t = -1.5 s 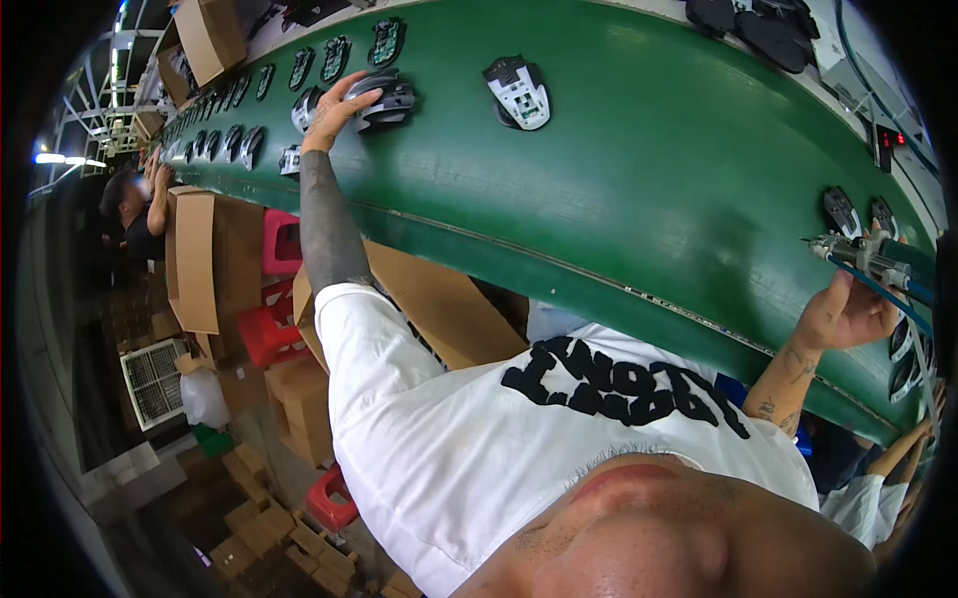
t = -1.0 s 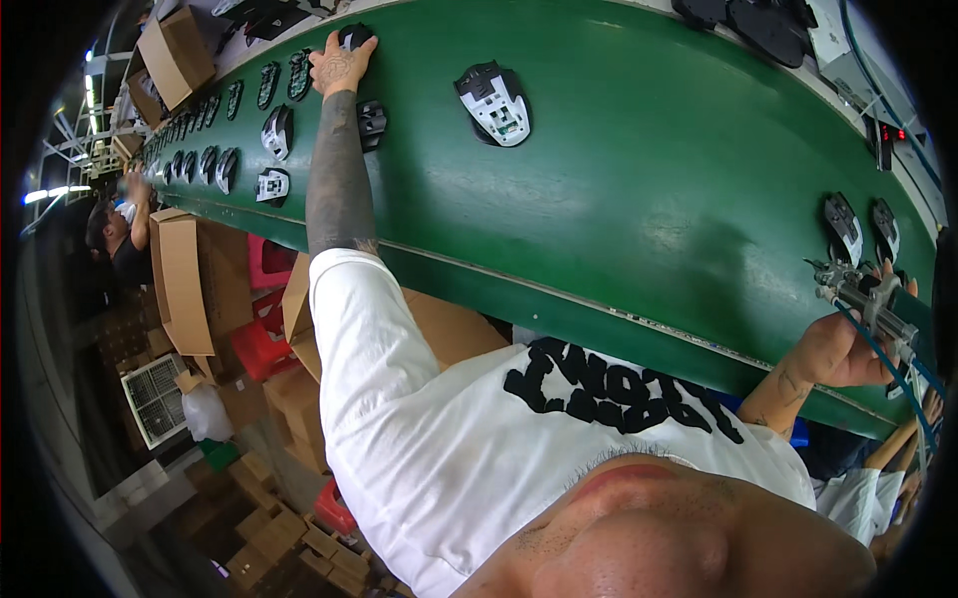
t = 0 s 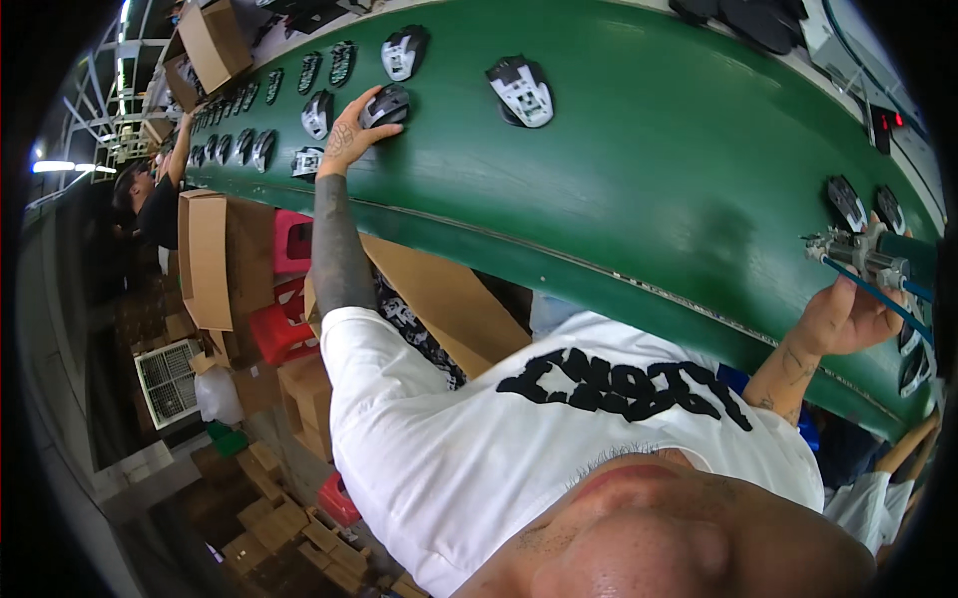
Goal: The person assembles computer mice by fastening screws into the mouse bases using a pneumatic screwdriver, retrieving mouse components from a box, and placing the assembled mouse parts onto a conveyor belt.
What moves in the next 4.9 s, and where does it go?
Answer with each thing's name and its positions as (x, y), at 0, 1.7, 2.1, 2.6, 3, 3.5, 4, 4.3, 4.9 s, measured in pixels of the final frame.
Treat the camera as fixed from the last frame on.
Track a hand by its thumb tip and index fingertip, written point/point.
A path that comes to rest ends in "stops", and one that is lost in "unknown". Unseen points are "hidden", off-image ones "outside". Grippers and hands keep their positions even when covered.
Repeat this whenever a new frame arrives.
green pneumatic screwdriver: (886, 262) (897, 275) (901, 267) (889, 222) (884, 239) (901, 233) (881, 282) (861, 224) (853, 221)
black and silver computer mouse: (519, 91) (519, 91) (519, 91) (519, 91) (519, 91) (561, 78) (682, 141) (690, 166) (700, 176)
black and silver computer mouse: (385, 108) (376, 58) stops
black and silver computer mouse: (316, 114) (312, 74) (323, 72) (330, 69) stops
black and silver mouse top shell: (307, 161) (307, 161) (307, 161) (322, 164) (288, 184) (294, 191) stops
left hand: (400, 128)/(383, 87) (323, 70)/(304, 63) (335, 74)/(311, 65) (342, 146)/(310, 148) (297, 186)/(288, 165) (603, 88)/(545, 62) (664, 94)/(691, 81) (668, 118)/(694, 106) (686, 132)/(713, 124)
right hand: (850, 273)/(888, 287) (893, 316)/(905, 321) (912, 337)/(911, 318) (856, 231)/(894, 254) (847, 245)/(887, 275) (849, 262)/(890, 245) unknown

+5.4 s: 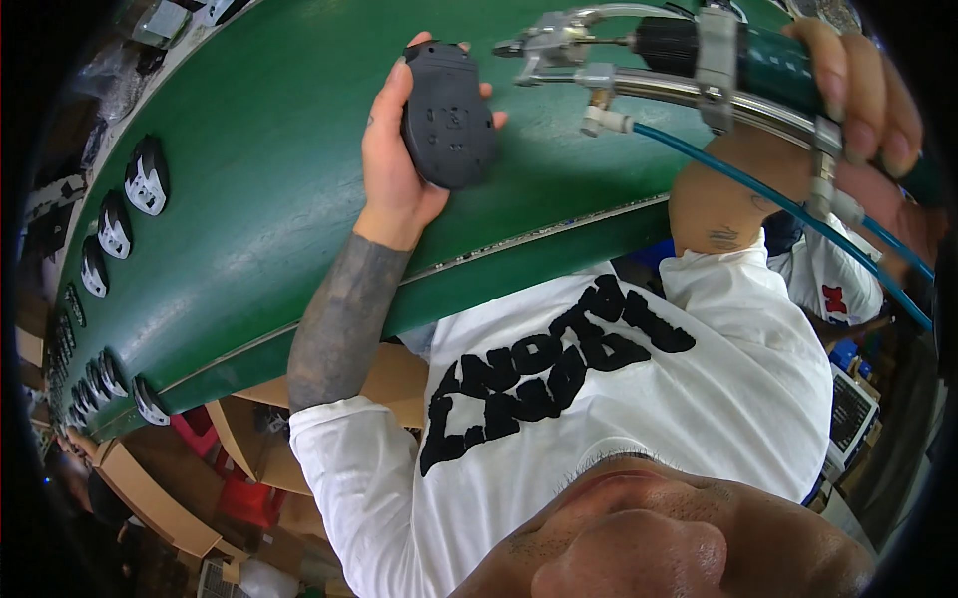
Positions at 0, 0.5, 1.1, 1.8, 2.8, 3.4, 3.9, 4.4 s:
green pneumatic screwdriver: (748, 67) (719, 52) (719, 121) (691, 134) (696, 156) (738, 253) (824, 254) (852, 261)
black and silver computer mouse: (446, 115) (470, 125) (397, 96) (398, 106) (422, 116) (436, 120) (534, 26) outside
black and silver computer mouse: (147, 175) (147, 175) (147, 175) (147, 175) (147, 175) (147, 175) (147, 175) (177, 126)
left hand: (397, 66)/(436, 33) (427, 73)/(469, 45) (339, 64)/(366, 30) (336, 65)/(379, 25) (354, 82)/(374, 52) (417, 76)/(422, 50) (434, 87)/(423, 29) (193, 116)/(161, 117)
right hand: (898, 219)/(876, 162) (865, 217)/(839, 151) (859, 303)/(849, 260) (849, 294)/(843, 254) (869, 236)/(863, 171) unknown

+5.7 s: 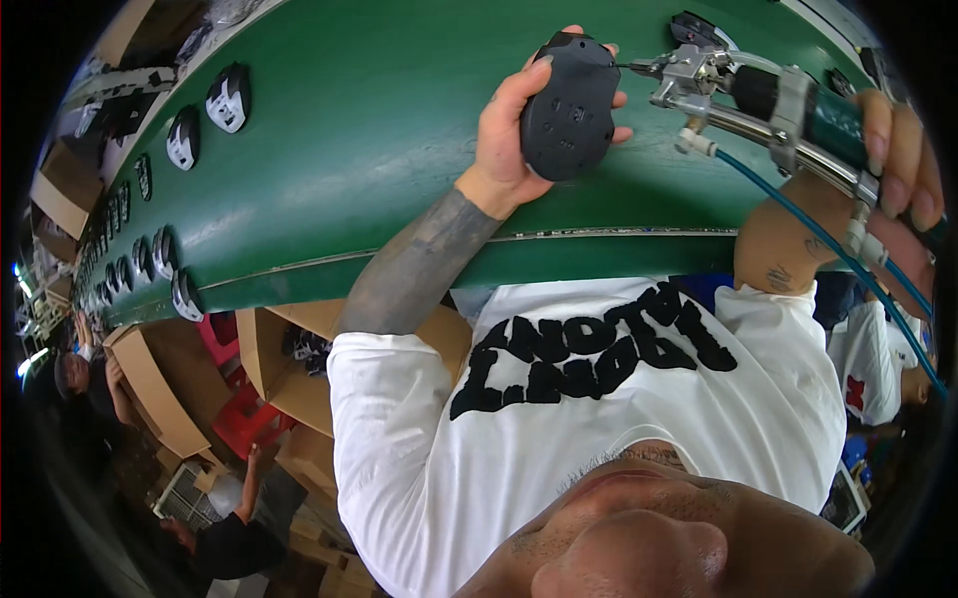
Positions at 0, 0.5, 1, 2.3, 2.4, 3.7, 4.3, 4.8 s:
green pneumatic screwdriver: (816, 120) (801, 116) (806, 135) (814, 129) (810, 123) (797, 109) (791, 164) (741, 162)
black and silver computer mouse: (570, 108) (584, 119) (514, 67) (538, 76) (555, 92) (516, 87) (531, 93) (513, 92)
left hand: (534, 62)/(574, 34) (550, 73)/(589, 50) (574, 104)/(560, 47) (566, 102)/(544, 37) (530, 50)/(540, 15) (527, 40)/(518, 13) (495, 58)/(518, 23) (482, 57)/(515, 34)
right hand: (924, 238)/(918, 223) (918, 261)/(913, 235) (913, 256)/(917, 231) (925, 267)/(924, 253) unknown

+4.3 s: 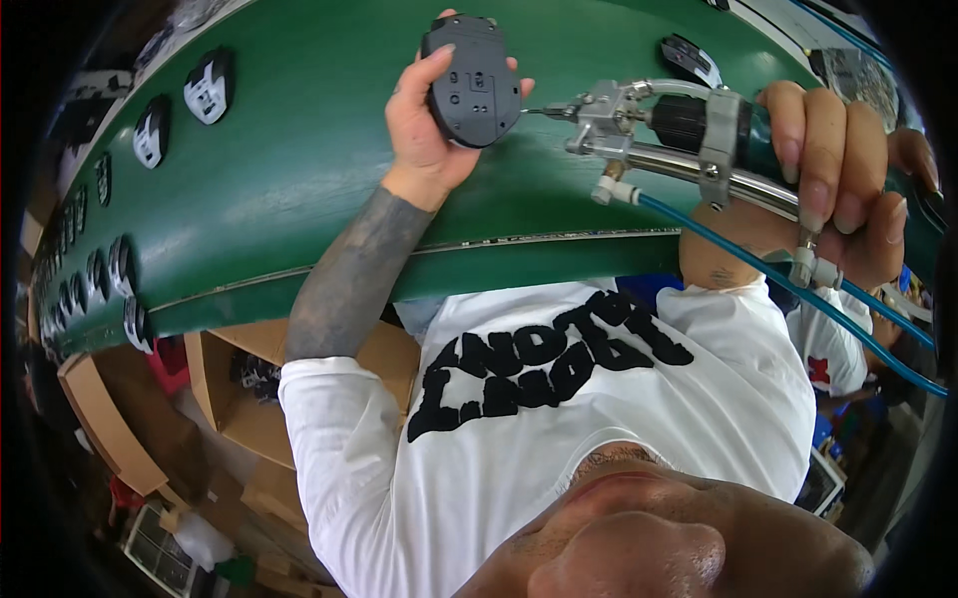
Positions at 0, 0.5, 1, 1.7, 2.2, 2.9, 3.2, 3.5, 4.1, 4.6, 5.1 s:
green pneumatic screwdriver: (744, 135) (691, 127) (691, 136) (692, 152) (727, 87) (808, 91) (785, 79) (758, 41) (759, 48) (756, 86) (741, 84)
black and silver computer mouse: (472, 81) (457, 79) (488, 69) (493, 91) (447, 40) hidden hidden hidden hidden hidden hidden
black and silver computer mouse: (208, 85) (208, 85) (208, 85) (208, 85) (208, 85) (239, 54) (280, 52) (286, 73) (411, 35) (512, 97) (524, 106)
left hand: (439, 51)/(466, 20) (426, 49)/(461, 29) (458, 45)/(465, 28) (463, 58)/(504, 46) (491, 75)/(469, 25) (292, 22)/(239, 19) (310, 38)/(275, 26) (337, 2)/outside outside (479, 49)/(519, 29) (485, 54)/(528, 32)
right hand: (901, 214)/(885, 194) (840, 184)/(811, 164) unknown

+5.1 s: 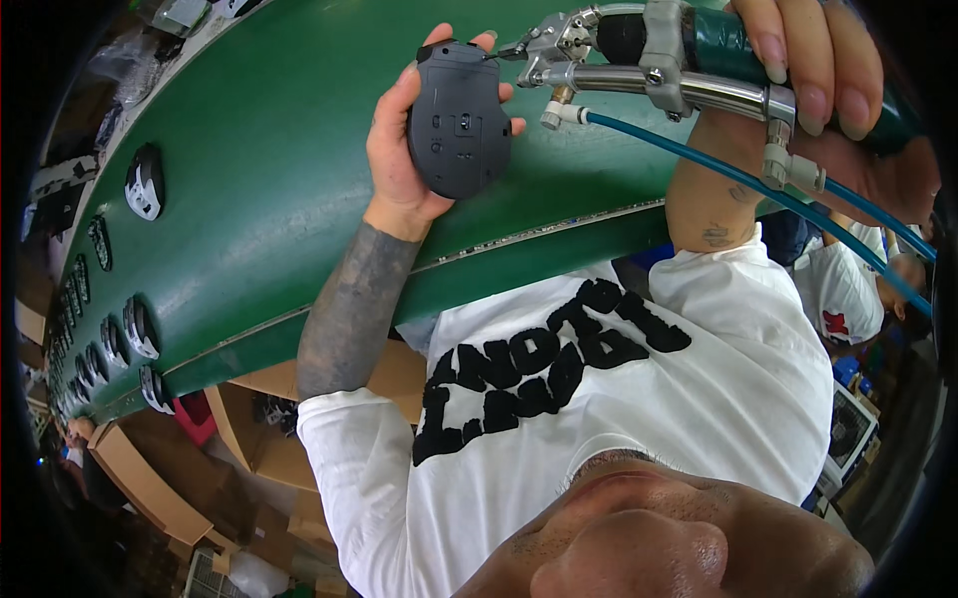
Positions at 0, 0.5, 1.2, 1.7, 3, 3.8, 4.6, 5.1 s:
green pneumatic screwdriver: (704, 42) (739, 55) (738, 48) (678, 129) (695, 151) (732, 145) (872, 125) (784, 82)
black and silver computer mouse: (457, 120) (465, 117) (441, 107) (377, 110) (422, 111) (312, 104) hidden hidden
black and silver computer mouse: (144, 182) (144, 182) (144, 182) (144, 182) (144, 182) (144, 182) (173, 150) (358, 73)
left hand: (407, 69)/(453, 28) (401, 63)/(458, 31) (398, 58)/(427, 25) (371, 67)/(367, 10) (411, 74)/(409, 24) (377, 85)/(309, 67) (146, 102)/(142, 121) (300, 41)/(329, 6)
right hand: (902, 173)/(844, 97) (900, 190)/(869, 125) (895, 157)/(855, 60) unknown

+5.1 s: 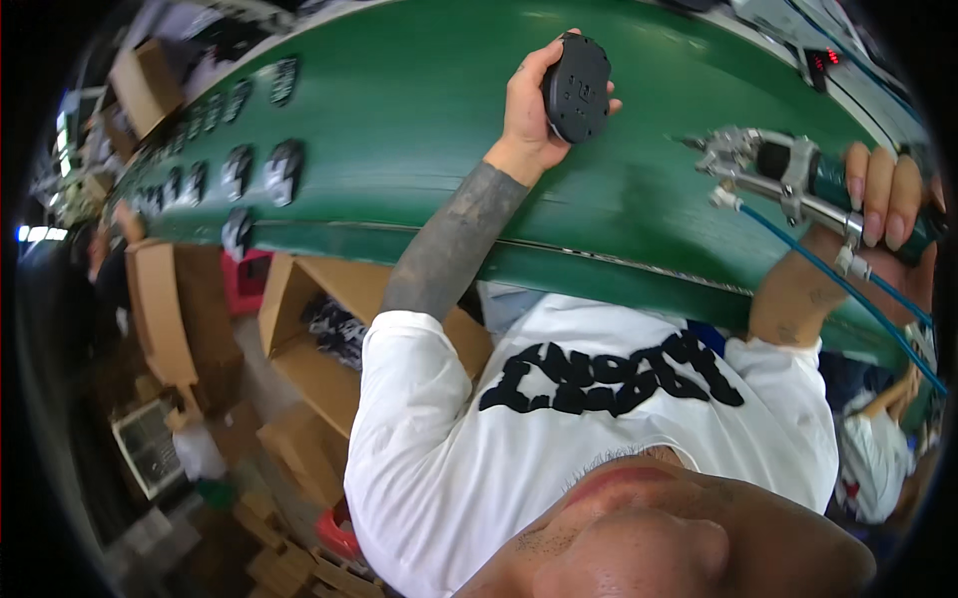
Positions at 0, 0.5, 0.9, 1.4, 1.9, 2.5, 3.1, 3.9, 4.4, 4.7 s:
green pneumatic screwdriver: (823, 176) (803, 160) (797, 159) (827, 190) (796, 159) (771, 210) (803, 199) (754, 192) (800, 207) (841, 214)
black and silver computer mouse: (578, 88) (625, 141) (629, 143) (640, 157) (643, 159) (600, 115) (591, 115) (616, 127) (488, 100) (717, 107)
left hand: (550, 44)/(571, 31) (606, 109)/(639, 98) (603, 108)/(643, 99) (621, 121)/(656, 116) (630, 132)/(656, 118) (577, 88)/(594, 57) (573, 85)/(592, 65) (603, 99)/(623, 78) (552, 107)/(523, 69) (507, 99)/(472, 57)

